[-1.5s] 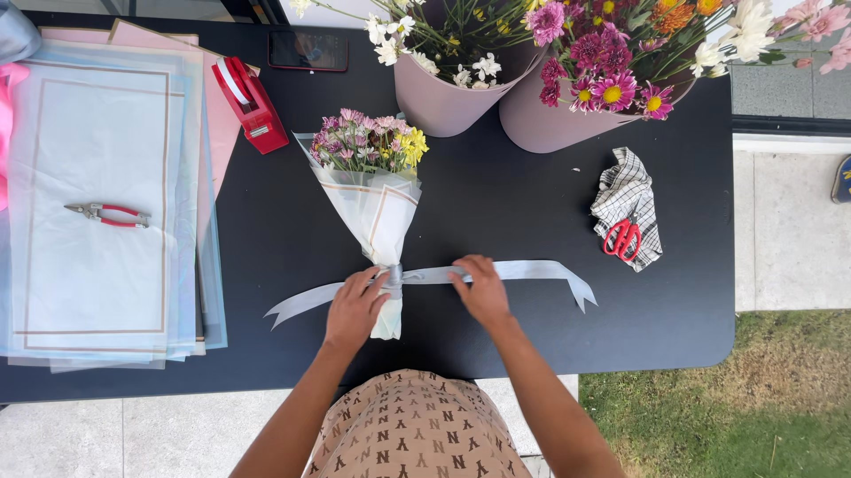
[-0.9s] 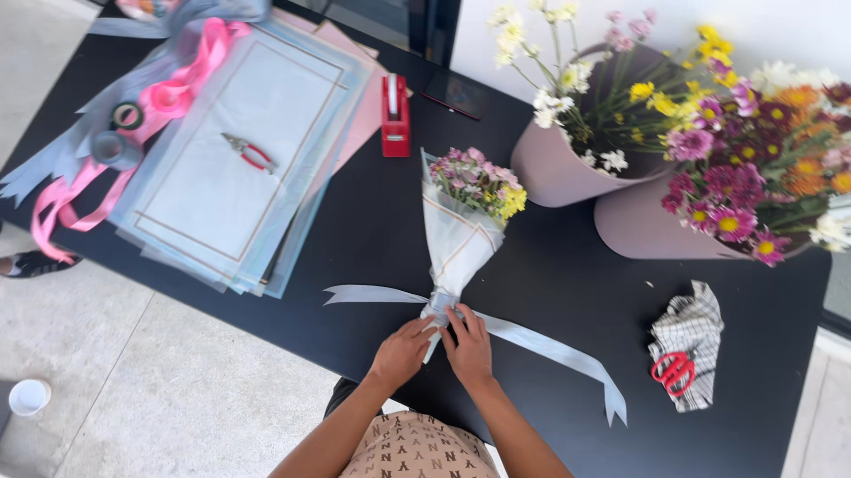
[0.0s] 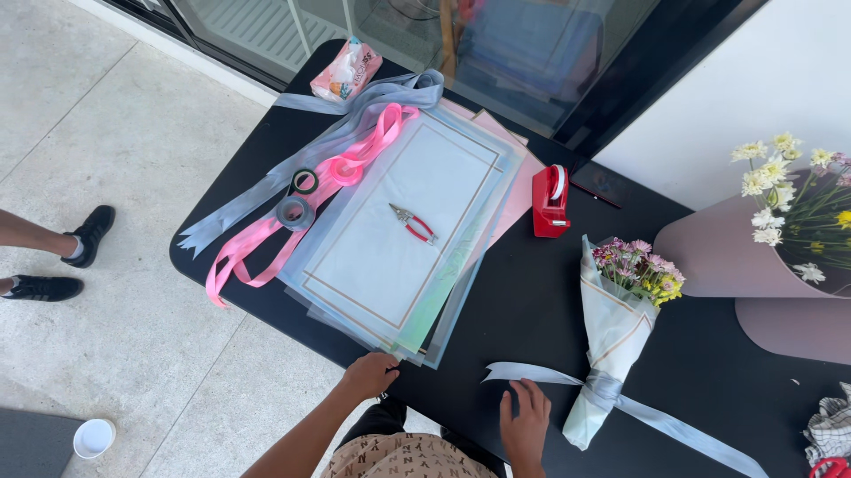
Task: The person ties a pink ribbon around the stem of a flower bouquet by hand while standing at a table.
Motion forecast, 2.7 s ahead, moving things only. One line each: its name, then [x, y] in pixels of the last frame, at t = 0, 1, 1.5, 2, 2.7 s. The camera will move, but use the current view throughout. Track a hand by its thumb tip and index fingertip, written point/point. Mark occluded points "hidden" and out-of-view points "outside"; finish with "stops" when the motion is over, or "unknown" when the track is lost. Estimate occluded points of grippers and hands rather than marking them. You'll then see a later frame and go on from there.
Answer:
pink satin ribbon strip: [299, 212] [299, 212] [302, 213] [306, 190] [355, 231]
left hand: [395, 372]/[396, 364] [264, 308]/[266, 303] [211, 271]/[219, 275] [248, 195]/[263, 190] [311, 214]/[324, 200]
right hand: [507, 396]/[511, 382] [460, 377]/[458, 374] [401, 368]/[401, 364] [367, 316]/[369, 313] [355, 250]/[353, 246]

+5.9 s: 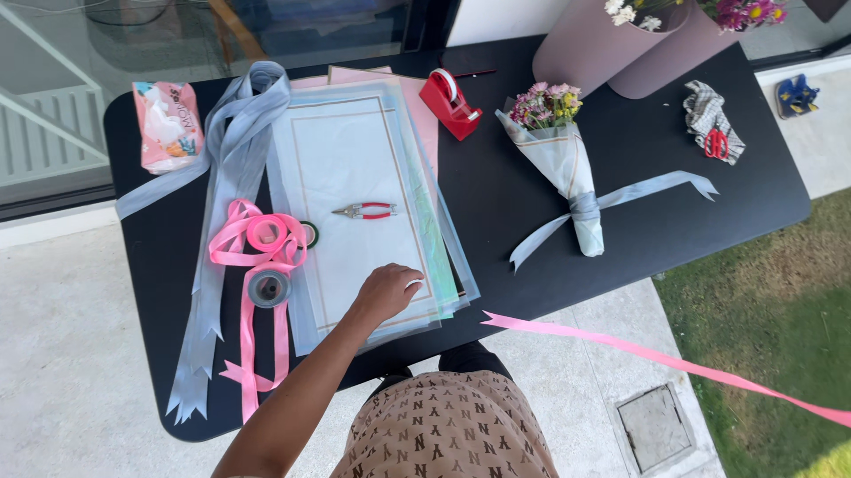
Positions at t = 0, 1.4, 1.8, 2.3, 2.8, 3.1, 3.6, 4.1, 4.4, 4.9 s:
pink satin ribbon strip: [672, 361] [665, 322] [687, 304] [767, 255] [774, 184] [745, 193] [766, 223] [759, 236] [749, 236] [770, 233]
left hand: [419, 286]/[422, 282] [657, 290]/[649, 286] [690, 270]/[678, 246] [715, 228]/[718, 226] [727, 220]/[757, 225] [704, 234]/[735, 229] [772, 254]/[754, 208] [749, 240]/[784, 194] [716, 225]/[745, 199] [788, 202]/[777, 185]
right hand: outside/[823, 347] [681, 355]/[676, 352] [694, 340]/[689, 337] [811, 279]/[807, 266] [776, 184]/[767, 214] [750, 194]/[753, 223] [770, 219]/[745, 227] [762, 249]/[741, 251] [773, 249]/[755, 253] [773, 259]/[753, 261]

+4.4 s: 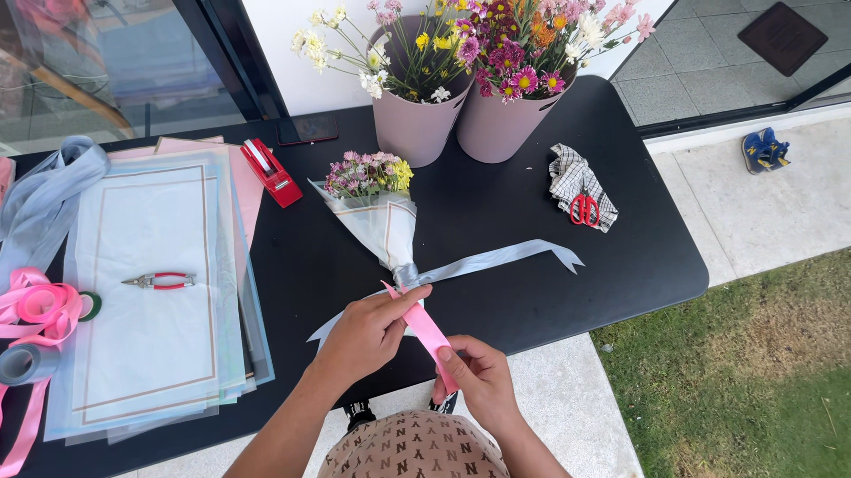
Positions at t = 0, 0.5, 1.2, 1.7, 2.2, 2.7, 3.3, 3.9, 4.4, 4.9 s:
pink satin ribbon strip: [427, 332] [414, 334] [411, 327] [400, 331] [420, 347] [422, 363] [418, 346] [440, 345] [427, 326] [415, 326]
left hand: [401, 317]/[427, 287] [399, 300]/[426, 276] [402, 302]/[433, 285] [388, 318]/[420, 297] [418, 384]/[452, 372] [409, 404]/[448, 344] [417, 344]/[435, 309] [446, 365]/[419, 308] [403, 313]/[406, 283] [390, 298]/[381, 258]
right hand: [442, 351]/[431, 354] [427, 365]/[416, 365] [417, 356]/[419, 325] [406, 355]/[399, 351] [437, 328]/[419, 336] [428, 348]/[431, 339] [407, 370]/[406, 365] [448, 334]/[431, 324] [421, 364]/[414, 353] [430, 368]/[429, 346]

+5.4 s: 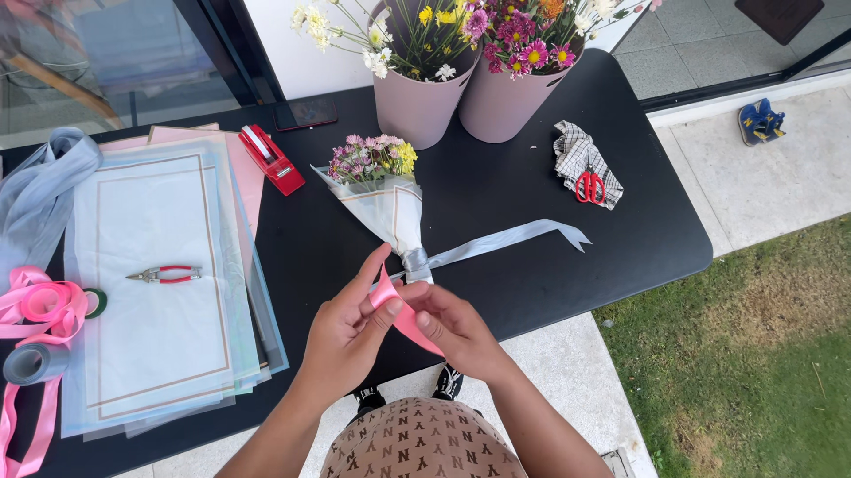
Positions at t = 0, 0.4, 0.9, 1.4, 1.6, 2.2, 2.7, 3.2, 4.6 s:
pink satin ribbon strip: [406, 319] [400, 304] [405, 307] [406, 314] [407, 316] [412, 320] [409, 335] [418, 331] [410, 320]
left hand: [399, 303]/[390, 246] [397, 297]/[404, 256] [416, 309]/[421, 267] [403, 302]/[406, 275] [410, 308]/[415, 270] [404, 307]/[420, 278] [378, 331]/[420, 293] [414, 348]/[442, 296] [410, 319]/[421, 290]
right hand: [421, 317]/[400, 302] [406, 324]/[396, 342] [409, 337]/[401, 354] [411, 337]/[402, 354] [408, 340]/[400, 358] [416, 338]/[405, 350] [414, 352]/[404, 363] [414, 343]/[421, 359] [430, 362]/[424, 368]

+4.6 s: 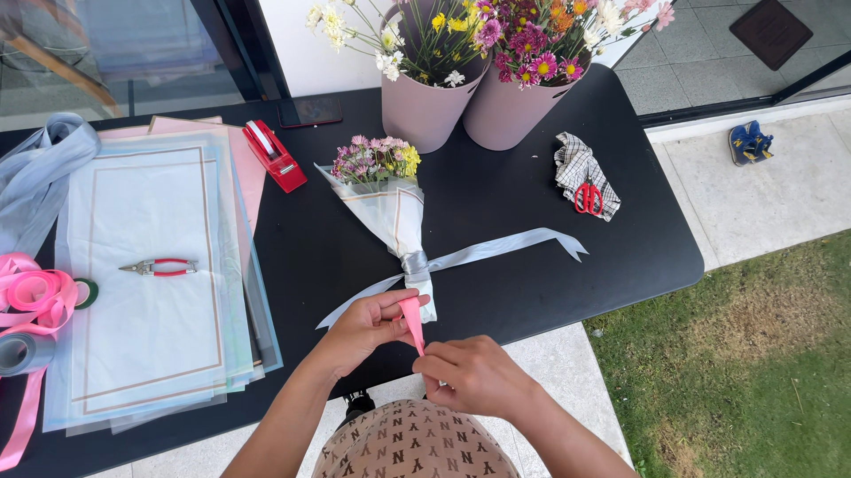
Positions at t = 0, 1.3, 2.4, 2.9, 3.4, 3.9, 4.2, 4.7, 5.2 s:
pink satin ribbon strip: [414, 323] [424, 329] [432, 325] [399, 300] [408, 304] [419, 312] [419, 311] [438, 327] [515, 317]
left hand: [413, 321]/[423, 293] [419, 339]/[438, 303] [432, 354]/[408, 283] [393, 291]/[376, 240] [407, 293]/[406, 248] [420, 311]/[423, 266] [420, 309]/[425, 263] [439, 336]/[439, 279] [515, 333]/[527, 266]
right hand: [433, 366]/[427, 371] [426, 352]/[419, 354] [435, 289]/[420, 285] [421, 350]/[419, 359] [422, 341]/[424, 304] [417, 330]/[401, 317] [415, 331]/[404, 322] [431, 302]/[423, 299] [500, 341]/[491, 328]

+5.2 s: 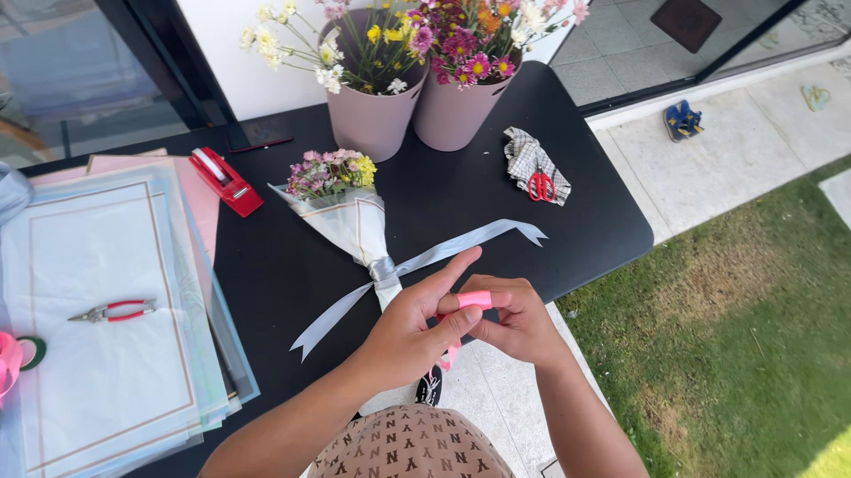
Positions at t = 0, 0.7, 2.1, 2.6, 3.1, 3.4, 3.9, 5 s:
pink satin ribbon strip: [471, 303] [504, 412] [553, 368] [569, 402] [562, 377] [541, 373] [581, 406] [563, 389]
left hand: [472, 317]/[476, 253] [520, 432]/[538, 377] [564, 376]/[567, 311] [584, 431]/[590, 359] [555, 359]/[531, 323] [554, 346]/[548, 297] [586, 419]/[603, 365] [564, 367]/[543, 320]
right hand: [460, 328]/[451, 317] [499, 400]/[492, 399] [530, 429]/[532, 415] [560, 373]/[548, 368] [583, 403]/[574, 392] [522, 440]/[516, 428] [567, 419]/[554, 395] [568, 435]/[565, 429]

